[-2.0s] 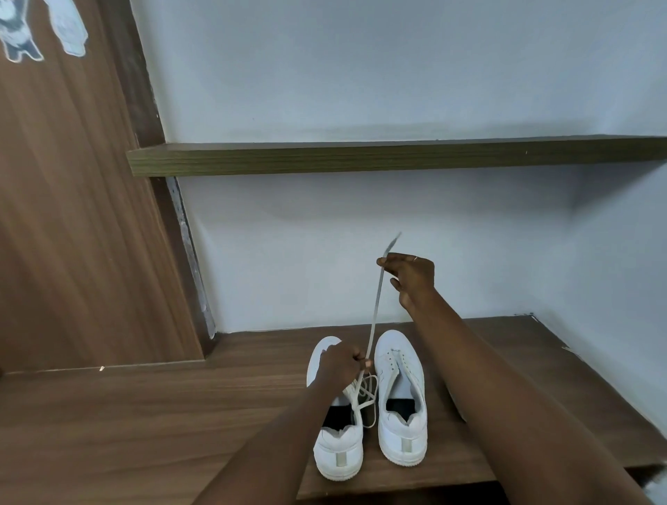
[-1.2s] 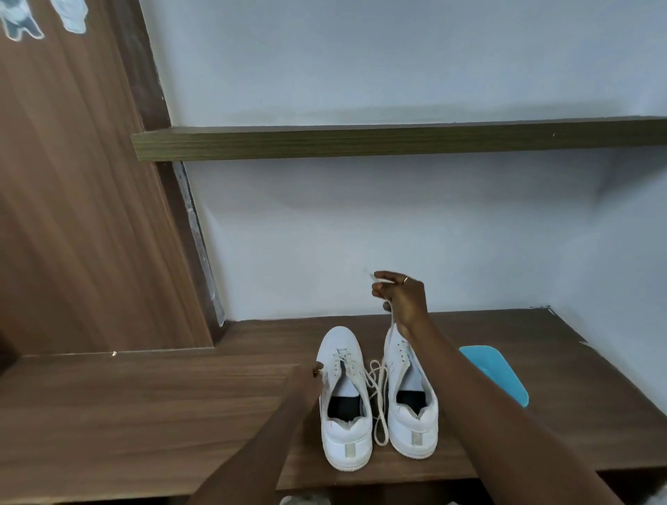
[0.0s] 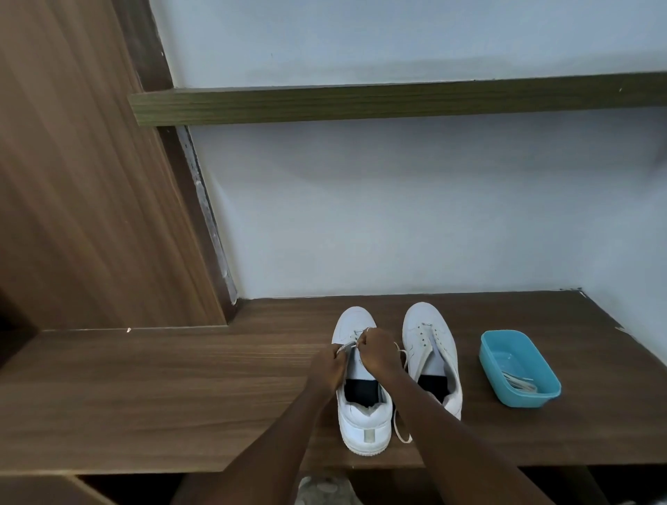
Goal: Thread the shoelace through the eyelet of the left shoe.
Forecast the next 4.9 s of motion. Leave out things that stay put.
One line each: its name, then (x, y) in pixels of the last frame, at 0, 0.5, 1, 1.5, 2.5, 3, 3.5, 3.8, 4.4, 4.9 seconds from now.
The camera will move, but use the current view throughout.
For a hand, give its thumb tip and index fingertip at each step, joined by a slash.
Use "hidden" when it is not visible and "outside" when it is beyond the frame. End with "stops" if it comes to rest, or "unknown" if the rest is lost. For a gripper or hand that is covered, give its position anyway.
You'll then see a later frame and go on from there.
white shoelace: (397, 364) (358, 343) (369, 352) (375, 350) (360, 346) (372, 345) (350, 347) (339, 347) (351, 347) (354, 345)
left hand: (343, 346)/(350, 358) (347, 346)/(356, 354) (340, 340)/(344, 345) (330, 329)/(331, 339) (266, 366)/(252, 368) (337, 345)/(341, 351) (301, 349)/(303, 349) (276, 358)/(281, 350) (318, 349)/(319, 343) (337, 342)/(337, 344)
right hand: (367, 337)/(363, 342) (362, 342)/(356, 347) (371, 344)/(360, 343) (388, 347)/(376, 338) (403, 337)/(390, 335) (393, 344)/(380, 338) (397, 345)/(381, 345) (393, 343)/(378, 342) (393, 345)/(379, 340) (397, 344)/(383, 339)

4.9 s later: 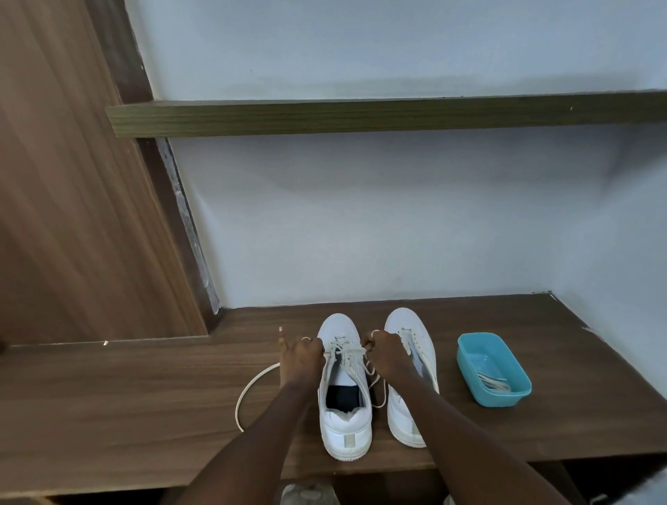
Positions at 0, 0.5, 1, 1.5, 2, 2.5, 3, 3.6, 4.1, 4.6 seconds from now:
white shoelace: (336, 351) (301, 352) (315, 361) (322, 358) (322, 359) (343, 354) (360, 331) (370, 309) (388, 311) (386, 313)
left hand: (318, 349)/(319, 350) (277, 388)/(279, 372) (306, 355)/(304, 356) (316, 353)/(316, 359) (314, 352)/(315, 356) (308, 349)/(313, 354) (308, 351)/(313, 357) (369, 289)/(372, 299) (386, 329)/(379, 331) (388, 320)/(374, 334)
right hand: (377, 349)/(364, 345) (361, 357)/(359, 361) (366, 352)/(359, 356) (369, 354)/(364, 346) (365, 353)/(369, 352) (350, 344)/(358, 341) (362, 306)/(366, 306) (365, 252)/(368, 249) (379, 236)/(378, 232) (384, 240)/(384, 238)

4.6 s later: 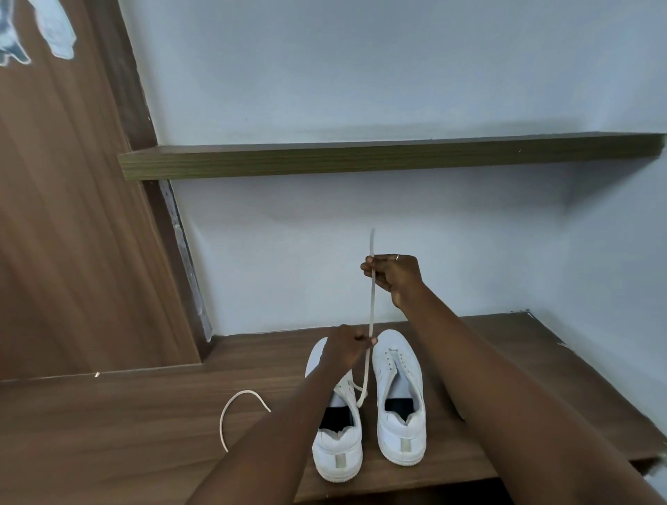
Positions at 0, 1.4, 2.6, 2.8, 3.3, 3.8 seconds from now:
white shoelace: (371, 333) (343, 371) (311, 396) (312, 391) (300, 377) (298, 390)
left hand: (374, 340)/(361, 353) (329, 388)/(326, 395) (315, 379)/(316, 390) (320, 382)/(322, 384) (289, 383)/(292, 379) (298, 387)/(296, 403)
right hand: (367, 265)/(367, 264) (352, 352)/(345, 354) (335, 365)/(330, 369) (332, 366)/(329, 370) (326, 380)/(346, 370) (331, 380)/(348, 388)

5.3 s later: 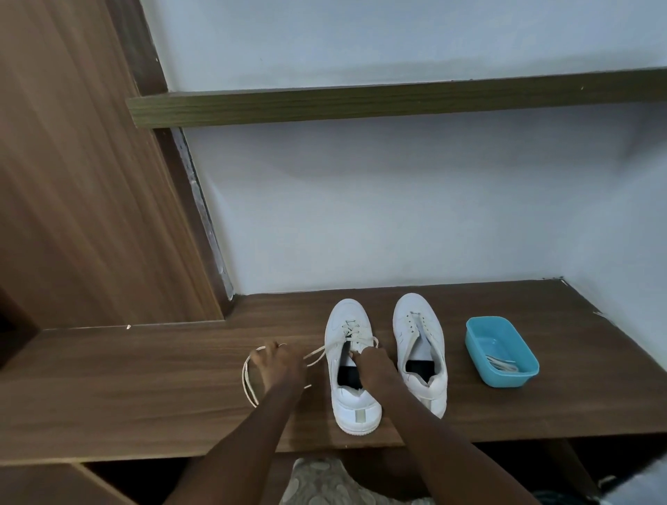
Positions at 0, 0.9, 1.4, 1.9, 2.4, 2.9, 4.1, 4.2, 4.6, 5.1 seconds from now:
white shoelace: (311, 356) (260, 360) (297, 353) (263, 366) (264, 367) (293, 367) (327, 301) (333, 288) (323, 293) (330, 299)
left hand: (300, 359)/(298, 360) (323, 338)/(322, 343) (286, 371)/(287, 371) (334, 335)/(332, 346) (325, 347)/(330, 344) (321, 360)/(323, 365) (333, 297)/(340, 307) (334, 292)/(337, 306) (315, 311)/(320, 314) (297, 346)/(302, 348)
right hand: (359, 351)/(360, 353) (357, 355)/(362, 363) (357, 357)/(363, 363) (367, 353)/(362, 330) (371, 350)/(364, 322) (350, 330)/(363, 342) (335, 271)/(331, 276) (340, 262)/(334, 267) (356, 229)/(349, 234) (389, 203)/(390, 204)

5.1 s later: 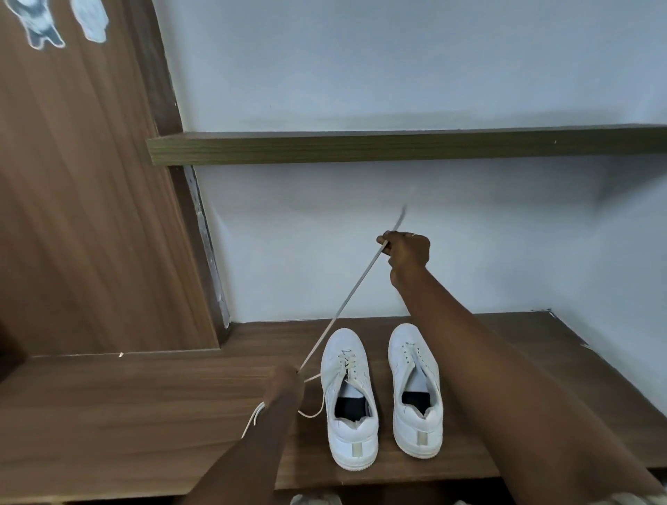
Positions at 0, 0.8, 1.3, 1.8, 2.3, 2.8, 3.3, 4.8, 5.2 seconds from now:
white shoelace: (328, 329) (344, 290) (297, 274) (343, 350) (331, 370) (324, 382) (307, 385) (346, 368) (354, 366)
left hand: (294, 376)/(299, 378) (331, 289)/(334, 298) (270, 291)/(288, 274) (347, 312)/(362, 312) (334, 348)/(325, 354) (341, 371)/(340, 377) (349, 369)/(352, 381) (338, 368)/(339, 368) (322, 364)/(327, 363)
right hand: (385, 238)/(387, 239) (358, 255)/(359, 254) (375, 259)/(379, 252) (351, 307)/(353, 313) (365, 356)/(363, 352) (357, 373)/(354, 367) (368, 372)/(365, 367) (405, 355)/(395, 339) (432, 328)/(426, 325)

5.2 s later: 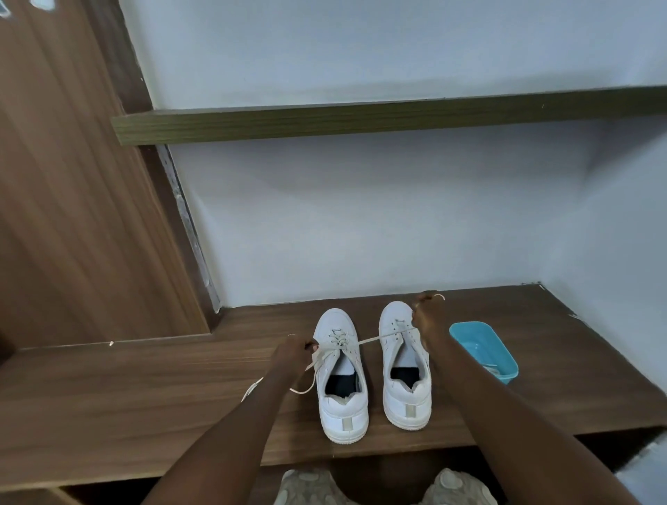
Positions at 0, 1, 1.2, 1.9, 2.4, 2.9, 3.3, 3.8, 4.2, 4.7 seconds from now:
white shoelace: (344, 345) (329, 349) (340, 348) (341, 345) (335, 349) (352, 349) (339, 349) (342, 348) (340, 350) (337, 353)
left hand: (311, 344)/(317, 344) (312, 342)/(316, 344) (312, 343)/(316, 345) (318, 335)/(327, 337) (318, 335)/(322, 337) (322, 346)/(333, 336) (323, 342)/(334, 335) (311, 348)/(322, 340) (320, 355)/(318, 357) (307, 355)/(313, 357)
right hand: (421, 304)/(415, 302) (366, 339)/(363, 348) (383, 335)/(380, 336) (370, 335)/(374, 332) (368, 346)/(368, 346) (392, 358)/(391, 357) (352, 346)/(356, 351) (380, 348)/(379, 352) (368, 349)/(369, 349) (363, 350)/(365, 346)

